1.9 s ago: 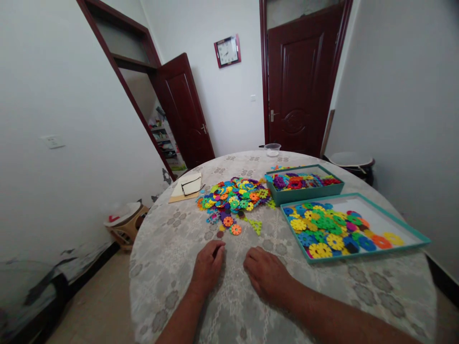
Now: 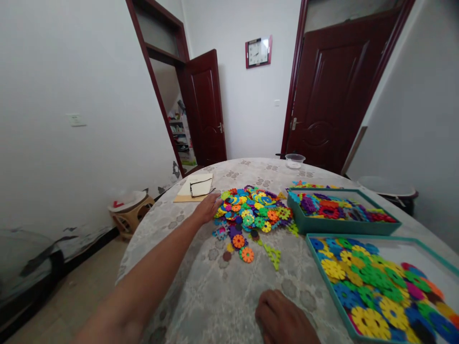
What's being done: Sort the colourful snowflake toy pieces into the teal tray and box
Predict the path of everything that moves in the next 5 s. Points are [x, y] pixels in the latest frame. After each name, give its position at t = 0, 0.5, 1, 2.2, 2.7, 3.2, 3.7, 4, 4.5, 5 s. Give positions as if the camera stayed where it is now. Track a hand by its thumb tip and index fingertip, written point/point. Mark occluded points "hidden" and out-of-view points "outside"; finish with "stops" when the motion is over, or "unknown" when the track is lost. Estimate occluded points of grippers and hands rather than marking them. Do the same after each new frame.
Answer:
pile of colourful snowflake pieces: [250, 210] [250, 211] [254, 219] [263, 231] stops
green snowflake piece: hidden hidden hidden hidden hidden hidden [274, 283] [273, 284] [351, 255] hidden
small bunch of yellow snowflake pieces: hidden hidden hidden hidden hidden hidden [260, 273] [258, 268] [258, 265] [267, 285]
left hand: [222, 200]/[223, 196] [224, 198]/[226, 196] [231, 214]/[231, 210] [243, 264]/[243, 247] [256, 274]/[255, 271] [245, 260]/[247, 259] [261, 278]/[262, 278] [259, 271]/[259, 274] [255, 271]/[260, 267] [263, 286]/[260, 278]

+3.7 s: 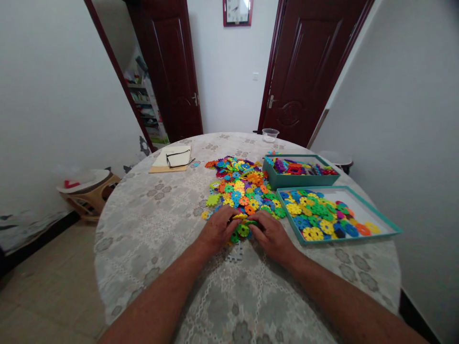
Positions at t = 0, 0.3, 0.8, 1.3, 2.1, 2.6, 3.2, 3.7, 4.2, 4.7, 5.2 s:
green snowflake piece: [250, 222] [249, 223] [306, 195] hidden hidden hidden hidden hidden hidden hidden hidden
small bunch of yellow snowflake pieces: [240, 217] [238, 214] [238, 211] [245, 223] [249, 226] hidden hidden hidden hidden hidden hidden
lime green snowflake piece: hidden hidden hidden hidden hidden hidden hidden [239, 225] [279, 205] hidden hidden
small bunch of green snowflake pieces: hidden [245, 248] [245, 248] [245, 248] [245, 248] [245, 248] [245, 248] [245, 248] [245, 248] [245, 248] [242, 237]
left hand: [240, 220]/[240, 220] [238, 215]/[238, 218] [236, 215]/[239, 213] [242, 224]/[240, 220] [245, 226]/[247, 226] [219, 232]/[225, 215] unknown
right hand: [251, 226]/[246, 223] [251, 227]/[250, 227] [305, 197]/[303, 190] [261, 224]/[255, 213] [254, 228]/[250, 229] [312, 197]/[312, 193] [244, 238]/[243, 232] [251, 227]/[247, 229] [279, 209]/[276, 205] [282, 215]/[279, 209] [247, 246]/[242, 241]

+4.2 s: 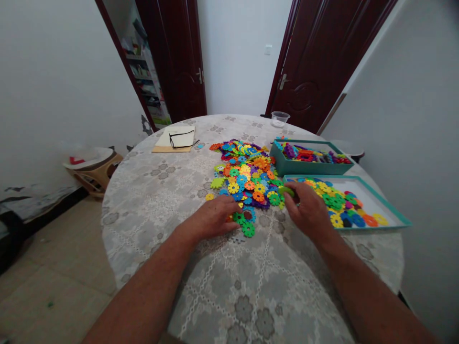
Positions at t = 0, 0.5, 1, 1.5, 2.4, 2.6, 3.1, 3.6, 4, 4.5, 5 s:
small bunch of green snowflake pieces: [248, 229] [248, 229] [246, 219] [257, 213] hidden hidden hidden hidden hidden hidden hidden
blue square frame piece: hidden hidden hidden hidden [249, 214] [247, 214] [266, 206] [285, 193] [271, 200] [260, 218] [254, 220]
yellow snowflake piece: hidden hidden hidden hidden hidden hidden hidden hidden [241, 201] [243, 199] [249, 211]
left hand: [238, 225]/[244, 218] [239, 224]/[239, 218] [236, 210]/[236, 211] [238, 209]/[240, 210] [239, 212]/[238, 208] [238, 209]/[235, 209] [236, 210]/[234, 210] [233, 199]/[234, 202] [237, 198]/[239, 202] [239, 201]/[240, 200] [245, 208]/[245, 210]
right hand: [287, 195]/[284, 190] [289, 201]/[286, 194] [251, 229]/[246, 224] [260, 213]/[261, 213] [256, 219]/[250, 214] [253, 222]/[246, 216] [271, 211]/[270, 212] [291, 190]/[285, 195] [277, 197]/[274, 202] [261, 208]/[256, 207] [254, 212]/[252, 218]

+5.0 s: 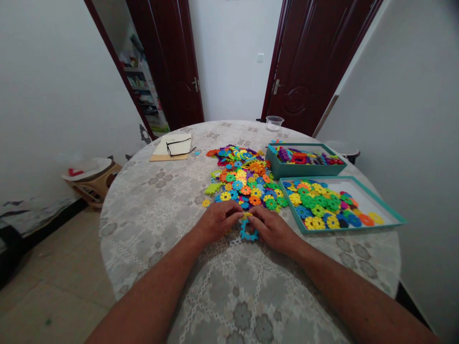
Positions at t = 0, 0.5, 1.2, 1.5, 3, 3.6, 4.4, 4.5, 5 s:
blue square frame piece: [250, 230] [250, 230] [250, 230] [247, 222] [248, 218] [247, 218] hidden hidden hidden
yellow snowflake piece: [245, 216] [256, 203] hidden hidden hidden hidden hidden hidden hidden
stack of orange, yellow and grey pieces: [222, 230] [222, 230] [226, 229] [230, 230] [236, 232] [229, 232] [239, 237] [242, 236] [245, 236]
left hand: [241, 213]/[242, 216] [221, 198]/[221, 199] [223, 239]/[222, 224] [222, 240]/[226, 226] [230, 248]/[238, 226] [224, 240]/[227, 220] [226, 244]/[236, 222] [216, 236]/[228, 216] [209, 224]/[214, 220]
right hand: [250, 217]/[249, 223] [261, 207]/[258, 210] [313, 188]/[306, 183] [251, 239]/[245, 229] [238, 242]/[235, 239] [251, 226]/[249, 224] [247, 244]/[238, 237] [249, 242]/[242, 238] [254, 240]/[247, 238]

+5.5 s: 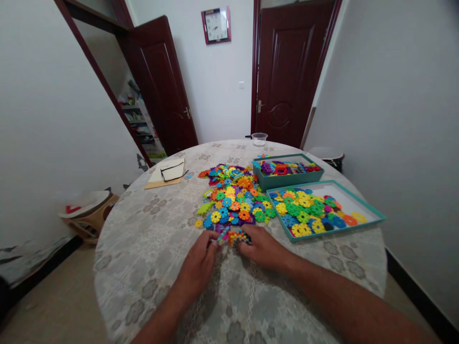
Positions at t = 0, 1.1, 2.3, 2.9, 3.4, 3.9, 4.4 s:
bunch of purple snowflake pieces: hidden hidden [227, 226] [224, 221] [234, 232] [223, 224] [224, 222]
left hand: [218, 241]/[221, 240] [216, 222]/[219, 221] [226, 231]/[227, 224] [223, 225]/[225, 217] [235, 238]/[233, 230] [222, 228]/[224, 220] [221, 227]/[224, 219]

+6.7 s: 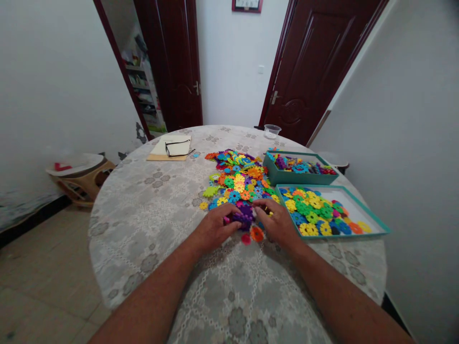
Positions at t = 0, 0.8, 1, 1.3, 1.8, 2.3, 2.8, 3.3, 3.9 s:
bunch of purple snowflake pieces: [240, 219] [236, 211] [235, 211] [233, 207] [236, 212] [238, 218] [237, 214] [244, 215] [315, 157]
purple lattice piece: hidden hidden [251, 215] [262, 206] [280, 147] [267, 149] stops
left hand: [240, 224]/[242, 218] [237, 216]/[236, 212] [236, 216]/[235, 212] [234, 214]/[235, 210] [235, 216]/[237, 211] [234, 220]/[239, 215] [235, 218]/[237, 202] [240, 220]/[241, 210] [237, 212]/[237, 212]
right hand: [256, 207]/[252, 206] [251, 223]/[251, 221] [254, 223]/[253, 222] [258, 209]/[258, 211] [273, 137]/[273, 143] [244, 198]/[240, 194] [246, 214]/[237, 212] [246, 225]/[239, 211] [312, 160]/[318, 151]

